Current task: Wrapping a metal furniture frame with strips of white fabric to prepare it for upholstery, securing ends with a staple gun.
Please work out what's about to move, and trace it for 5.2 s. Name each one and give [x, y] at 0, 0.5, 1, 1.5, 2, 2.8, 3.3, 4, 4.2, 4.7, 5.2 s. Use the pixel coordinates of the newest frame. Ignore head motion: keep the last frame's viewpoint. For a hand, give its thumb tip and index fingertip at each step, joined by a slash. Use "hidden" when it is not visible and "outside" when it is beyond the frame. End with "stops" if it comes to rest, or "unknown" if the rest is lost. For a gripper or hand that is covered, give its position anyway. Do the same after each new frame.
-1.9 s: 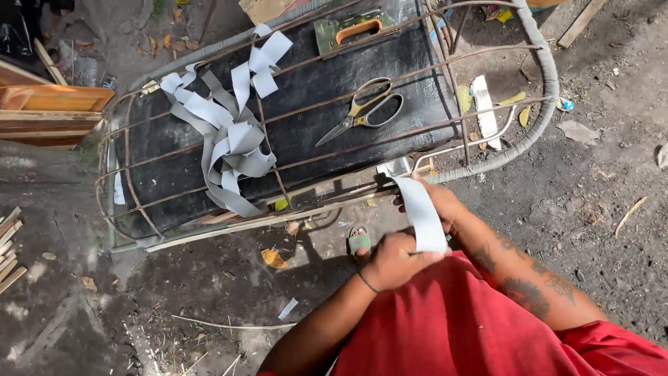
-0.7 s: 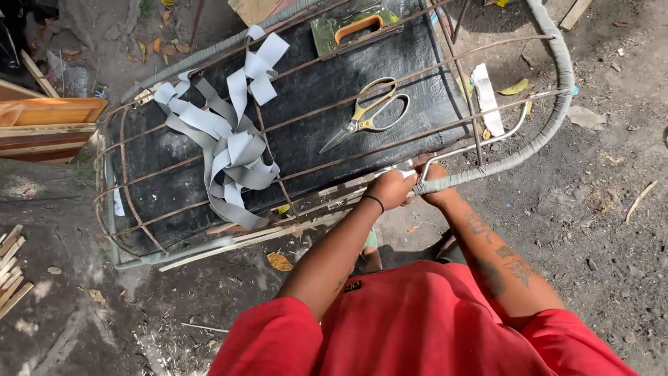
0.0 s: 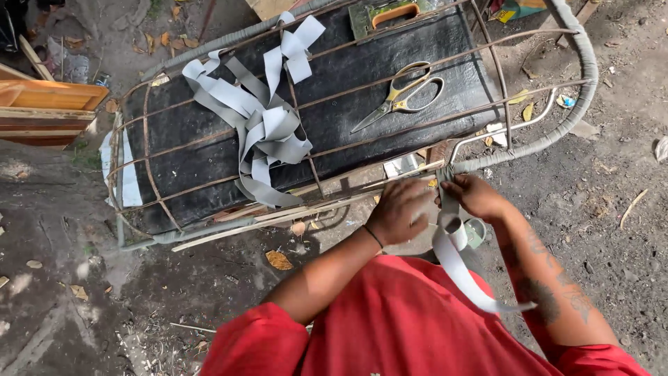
grey-white fabric strip: [451, 251] [424, 176] [433, 160] [430, 207] [447, 273] [448, 179] [428, 229] [436, 183] [431, 241] [414, 163] [430, 236]
left hand: [425, 214]/[434, 196] [423, 179]/[415, 175] [440, 155]/[433, 168] [425, 209]/[418, 207] [457, 249]/[455, 230] [466, 205]/[446, 210] [423, 169]/[407, 184] [448, 201]/[435, 208] [434, 221]/[434, 226] [426, 162]/[407, 196] [448, 266]/[454, 259]
right hand: [441, 180]/[448, 194] [422, 178]/[416, 167] [446, 173]/[419, 198] [440, 197]/[438, 216] [424, 173]/[413, 168] [432, 181]/[426, 185] [436, 212]/[433, 225] [429, 187]/[423, 192] [432, 189]/[427, 198] [408, 173]/[409, 176] [417, 184]/[433, 201]

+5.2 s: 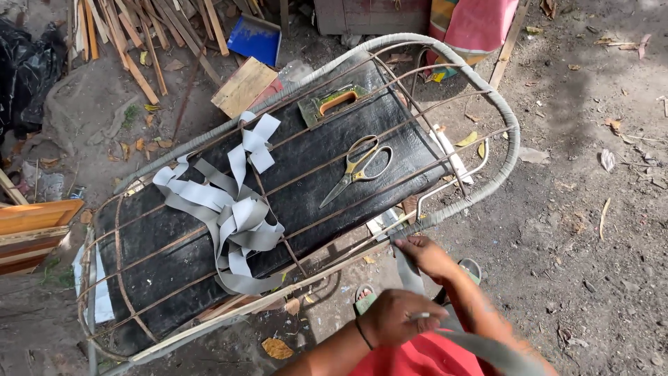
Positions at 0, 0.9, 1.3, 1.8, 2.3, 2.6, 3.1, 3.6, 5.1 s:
grey-white fabric strip: [417, 292] [409, 254] [412, 299] [376, 226] [403, 287] [401, 250] [377, 222] [412, 289] [390, 249]
left hand: [439, 323]/[444, 313] [406, 249]/[404, 251] [398, 291]/[394, 286] [390, 221]/[391, 256] [414, 327]/[404, 319] [375, 228]/[369, 246] [384, 227]/[376, 244] [295, 303]/[299, 307] [294, 292]/[294, 286]
right hand: [394, 241]/[413, 255] [409, 272]/[404, 258] [394, 239]/[400, 259] [376, 230]/[368, 225] [389, 236]/[390, 254] [410, 254]/[415, 271] [390, 236]/[388, 243] [387, 239]/[385, 256] [382, 241]/[378, 255]

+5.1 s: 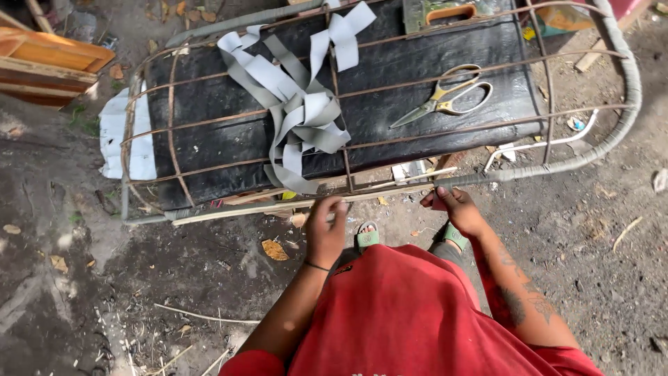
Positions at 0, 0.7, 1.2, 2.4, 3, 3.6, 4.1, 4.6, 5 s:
grey-white fabric strip: [440, 195] [425, 186] [432, 173] [426, 169] [425, 202] [424, 174] [392, 214] [415, 186] [416, 199]
left hand: [343, 205]/[343, 200] [431, 173]/[409, 196] [441, 180]/[414, 195] [431, 177]/[415, 187] [429, 177]/[407, 191] [426, 200]/[415, 200] [424, 170]/[401, 203] [407, 202]/[415, 203] [411, 178]/[396, 195]
right hand: [436, 185]/[425, 198] [419, 190]/[421, 199] [443, 186]/[424, 211] [426, 197]/[421, 200] [422, 217]/[415, 233] [437, 168]/[415, 184] [402, 189]/[404, 202] [429, 170]/[412, 190] [409, 209]/[401, 221]

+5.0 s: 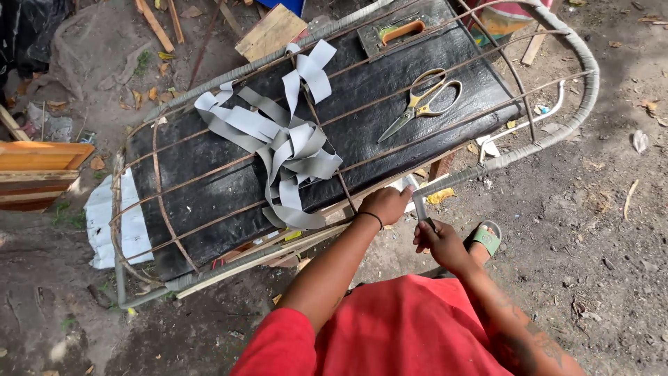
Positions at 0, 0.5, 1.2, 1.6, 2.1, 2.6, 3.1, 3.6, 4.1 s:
grey-white fabric strip: [421, 209] [405, 182] [419, 220] [408, 190] [410, 209] [397, 200] [408, 204] [405, 206] hidden
pile of grey-white fabric strips: [290, 142] [290, 142] [290, 142] [290, 142] [290, 142] [290, 142] [290, 142] [290, 142] [291, 124]
left hand: [412, 187]/[400, 209] [415, 187]/[406, 201] [412, 191]/[398, 212] [403, 187]/[398, 208] [400, 208]/[415, 189] [398, 190]/[402, 198] [403, 214]/[405, 209] [412, 209]/[393, 207] [410, 204]/[397, 205]
right hand: [418, 221]/[412, 234] [411, 213]/[420, 209] [417, 224]/[414, 241] [400, 211]/[398, 218] [412, 208]/[412, 219] [397, 210]/[401, 219] [405, 203]/[410, 216] [416, 223]/[418, 225] [337, 100]/[332, 96]

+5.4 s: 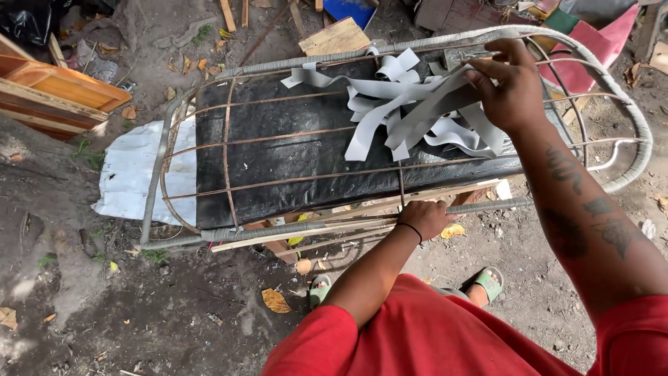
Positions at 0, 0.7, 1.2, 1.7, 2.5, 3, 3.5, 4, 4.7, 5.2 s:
grey-white fabric strip: hidden hidden [511, 44] [592, 208] [508, 251] [460, 229] [447, 228] [451, 239] [438, 204] [453, 200]
left hand: [457, 216]/[439, 212] [454, 218]/[434, 215] [457, 214]/[436, 212] [454, 220]/[435, 216] [447, 222]/[431, 219] [449, 220]/[434, 216] [442, 221]/[439, 205] [438, 219]/[432, 218] [459, 200]/[439, 226] [466, 212]/[446, 225]
right hand: [468, 72]/[469, 59] [447, 141]/[445, 105] [625, 17]/[607, 30] [658, 324]/[621, 340] [495, 245]/[490, 239] [470, 220]/[459, 224] [437, 208]/[449, 206] [451, 222]/[457, 237] [431, 203]/[426, 196] [463, 215]/[430, 236]

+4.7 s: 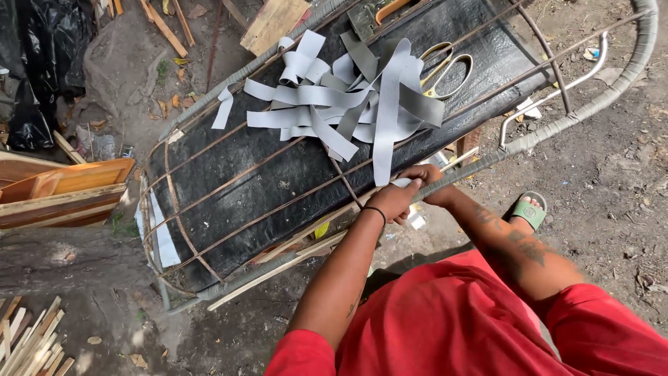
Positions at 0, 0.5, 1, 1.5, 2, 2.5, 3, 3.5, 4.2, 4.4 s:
grey-white fabric strip: [405, 186] [407, 188] [379, 274] [423, 229] [401, 203] [409, 208] [423, 316] [415, 224] [388, 196] [407, 251]
left hand: [420, 179]/[409, 213] [422, 199]/[409, 216] [330, 334]/[335, 336] [407, 208]/[416, 199] [415, 188]/[417, 172] [411, 222]/[416, 215] outside [407, 200]/[410, 187] [399, 198]/[393, 184] [419, 316]/[440, 319]
right hand: [402, 184]/[395, 176] [429, 194]/[407, 222] [414, 202]/[413, 208] [417, 202]/[421, 218] [401, 190]/[408, 200] [430, 184]/[404, 206] [399, 208]/[405, 226] [422, 229]/[413, 237] [405, 219]/[402, 236] [395, 197]/[401, 213]

